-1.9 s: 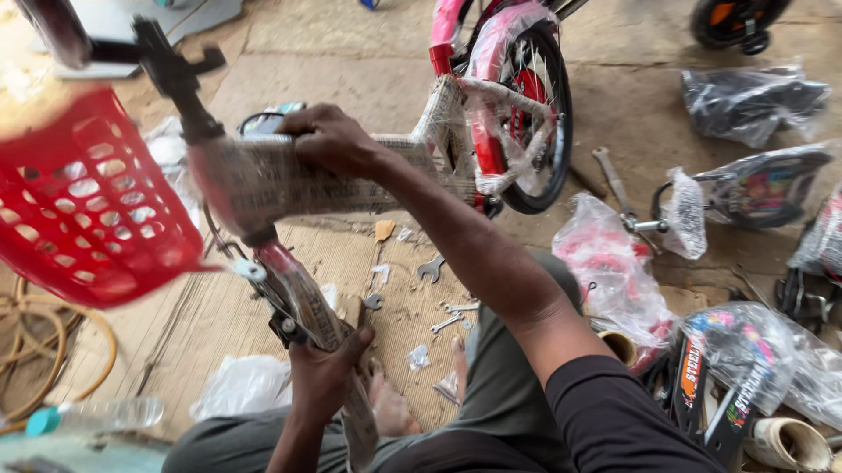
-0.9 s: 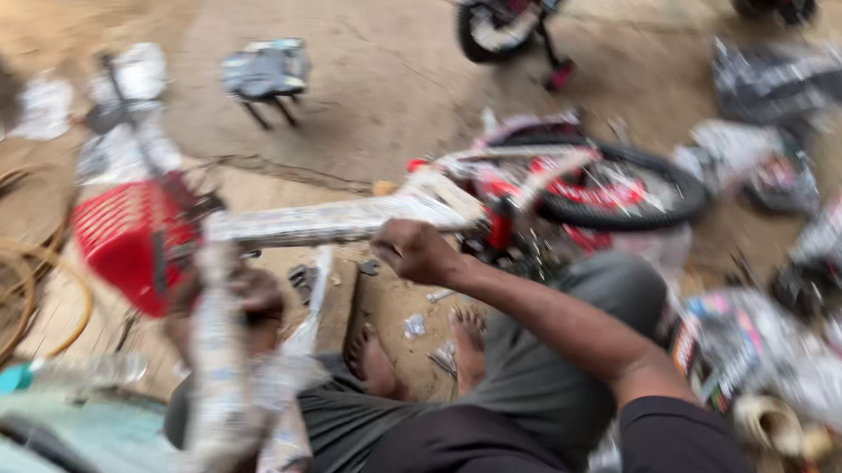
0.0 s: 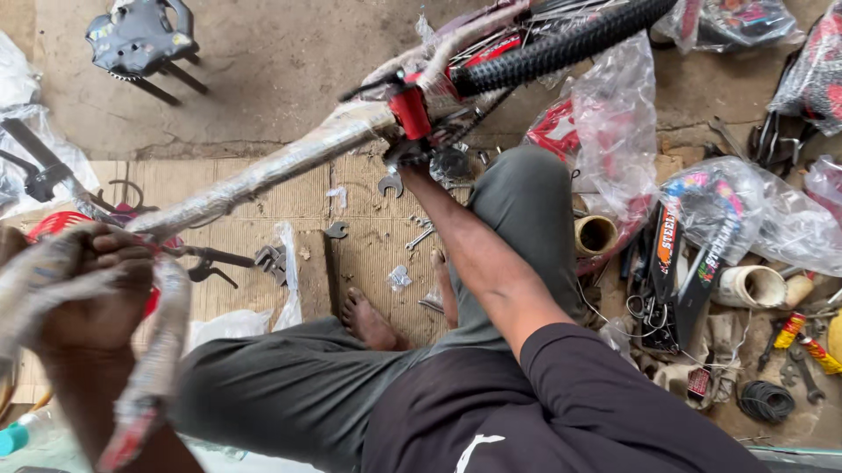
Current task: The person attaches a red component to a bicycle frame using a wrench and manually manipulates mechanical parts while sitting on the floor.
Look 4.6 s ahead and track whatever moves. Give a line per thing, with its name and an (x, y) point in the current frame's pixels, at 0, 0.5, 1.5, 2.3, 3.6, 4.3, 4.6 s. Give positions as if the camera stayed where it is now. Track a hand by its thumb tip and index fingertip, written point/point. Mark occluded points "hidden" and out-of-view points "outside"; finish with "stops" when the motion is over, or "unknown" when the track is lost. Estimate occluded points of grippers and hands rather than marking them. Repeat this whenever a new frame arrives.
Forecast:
paper-wrapped bicycle frame: (316, 147) (311, 137) (374, 132) (512, 126) (484, 149) (444, 167) (472, 157)
red plastic basket: (66, 236) (86, 221) (129, 239) (273, 173) (153, 226) (153, 246) (161, 221)
left hand: (20, 254)/(61, 253) (55, 312)/(61, 315) (95, 323)/(105, 332) (157, 114)/(180, 127) (64, 265)/(16, 245) (130, 224)/(120, 208) (301, 127)/(293, 97)
right hand: (387, 151)/(387, 146) (361, 139)/(354, 129) (405, 115)/(411, 115) (584, 126)/(625, 129) (391, 243)/(390, 227) (281, 160)/(259, 150) (288, 165)/(285, 155)

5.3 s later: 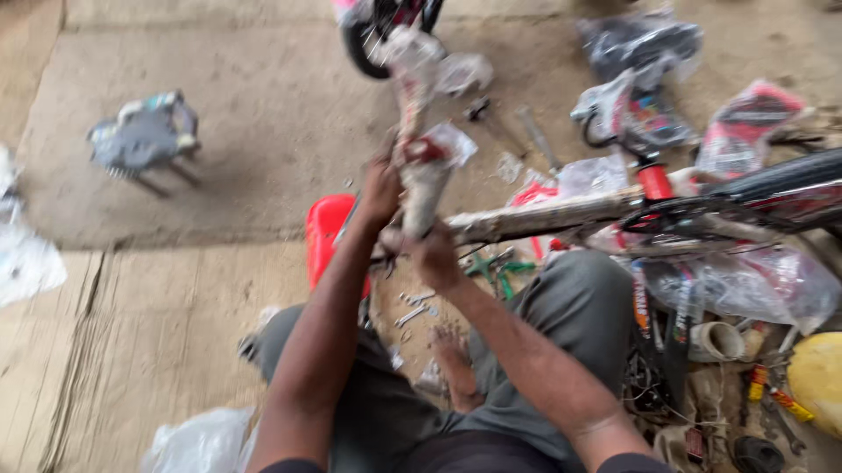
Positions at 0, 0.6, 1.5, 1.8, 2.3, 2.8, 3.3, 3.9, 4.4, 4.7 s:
paper-wrapped bicycle frame: (553, 217) (549, 199) (565, 206) (572, 200) (540, 212) (536, 208) (523, 204) (525, 194) stops
red plastic basket: (331, 236) (379, 232) (395, 242) (396, 240) (363, 240) (348, 236) (328, 250) (338, 231) (330, 231) (337, 230)
curved red mudguard: (596, 307) (596, 307) (596, 307) (596, 303) (628, 347) (634, 330) (611, 309) stops
left hand: (412, 151)/(415, 136) (380, 158)/(409, 147) (444, 182)/(434, 190) (434, 185)/(430, 184) (417, 191)/(405, 203) (422, 188)/(404, 206) (405, 200)/(403, 205) (320, 231)/(318, 225) (319, 214)/(318, 206) (349, 222)/(328, 201)
right hand: (390, 237)/(397, 229) (642, 282)/(645, 267) (519, 295)/(520, 296) (526, 295)/(527, 298) (679, 361)/(689, 353) (584, 313)/(589, 293) (592, 326)/(590, 327) (504, 280)/(497, 272) (447, 295)/(437, 288) (451, 297)/(445, 286)

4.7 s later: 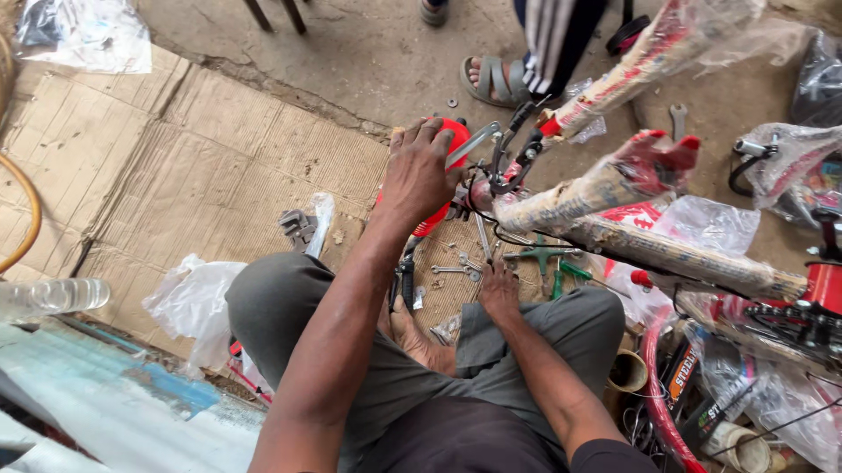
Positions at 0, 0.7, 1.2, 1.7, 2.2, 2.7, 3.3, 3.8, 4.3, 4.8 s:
red plastic basket: (441, 171) (423, 174) (422, 177) (425, 172) (435, 183) (432, 174) (427, 180) (428, 180) (437, 167) (429, 173)
small silver wrench: (450, 271) (450, 271) (450, 271) (450, 271) (449, 279) (475, 236) (451, 179) (445, 182) (427, 184) (446, 178)
left hand: (458, 171)/(450, 135) (418, 167)/(419, 158) (407, 163)/(399, 153) (409, 158)/(396, 154) (420, 158)/(399, 140) (421, 155)/(405, 145) (420, 157)/(403, 147) (421, 160)/(407, 149) (423, 164)/(410, 152) (418, 156)/(402, 143)
right hand: (488, 282)/(488, 268) (435, 186)/(426, 161) (443, 157)/(442, 151) (436, 205)/(432, 196) (460, 288)/(461, 283) (470, 263)/(466, 256) (461, 193)/(456, 184) (454, 192)/(449, 197) (416, 195)/(403, 201) (456, 190)/(451, 181)

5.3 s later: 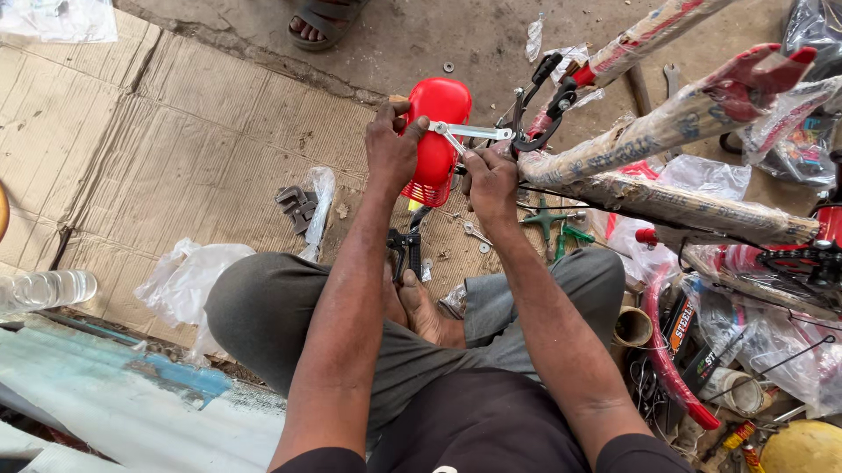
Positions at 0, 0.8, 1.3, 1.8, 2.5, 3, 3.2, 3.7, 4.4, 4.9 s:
small silver wrench: (454, 142) (455, 146) (456, 144) (457, 152) (443, 164) (435, 163) (431, 157) (452, 148) (445, 152) (437, 156)
left hand: (425, 121)/(408, 109) (426, 120)/(408, 106) (442, 147)/(422, 118) (429, 129)/(425, 121) (425, 132)/(424, 126) (423, 132)/(419, 126) (420, 127)/(415, 123) (421, 125)/(416, 117) (419, 123)/(415, 118) (417, 118)/(416, 114)
right hand: (469, 156)/(458, 166) (461, 161)/(463, 147) (470, 165)/(468, 148) (472, 166)/(467, 150) (429, 181)/(449, 159) (420, 180)/(435, 159) (419, 177)/(431, 152) (470, 165)/(462, 153) (448, 172)/(451, 158) (423, 184)/(439, 160)

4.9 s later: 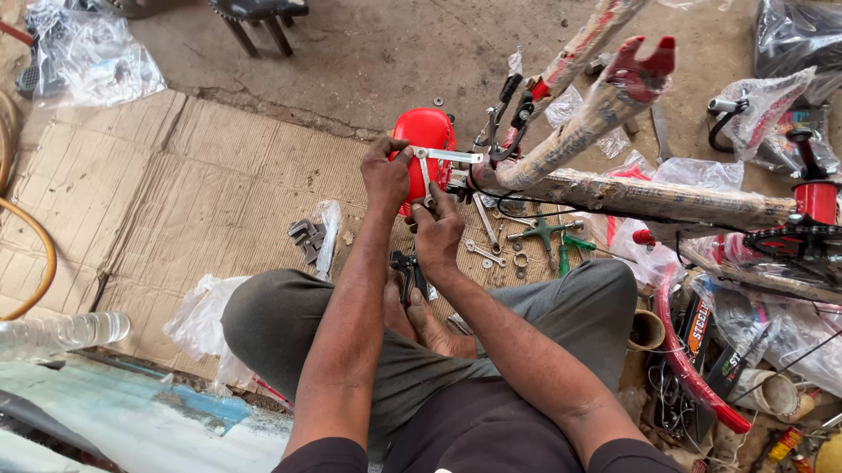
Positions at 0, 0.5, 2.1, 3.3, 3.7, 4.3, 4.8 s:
red plastic basket: (424, 155) (428, 154) (405, 153) stops
small silver wrench: (426, 177) (420, 173) (438, 295) hidden hidden hidden hidden
wooden block: (346, 243) (346, 243) (346, 243) (309, 229) (236, 236) (228, 223) (228, 223)
right hand: (417, 205)/(431, 183) (405, 208)/(421, 179) (445, 303)/(444, 291) (478, 290)/(476, 269) (522, 292)/(526, 278) (520, 350)/(520, 341) (480, 364)/(465, 359)

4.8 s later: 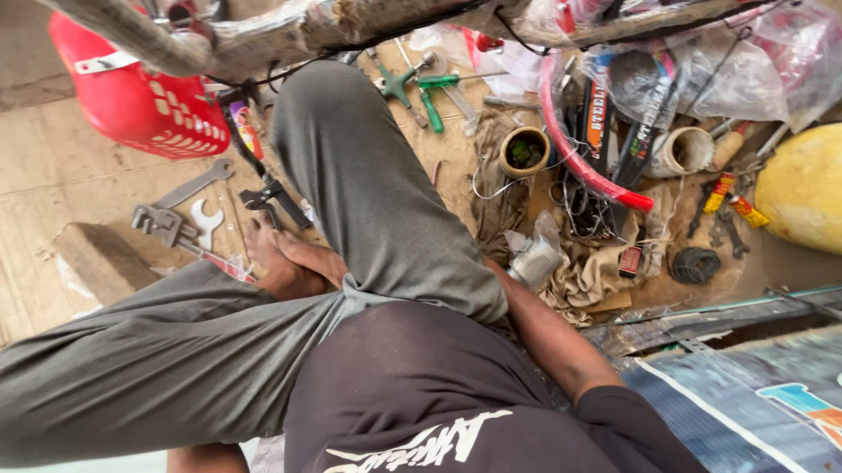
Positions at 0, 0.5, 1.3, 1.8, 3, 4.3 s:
black-handled pliers: hidden hidden hidden hidden (299, 227) outside
left hand: (237, 332)/(223, 340) (232, 332)/(224, 340) (117, 337)/(124, 339) outside (274, 229)/(273, 212) outside
right hand: (421, 258)/(410, 260) (433, 175)/(416, 186) (435, 207)/(428, 200) (456, 162)/(457, 142) (309, 230)/(277, 197) (359, 186)/(353, 182)

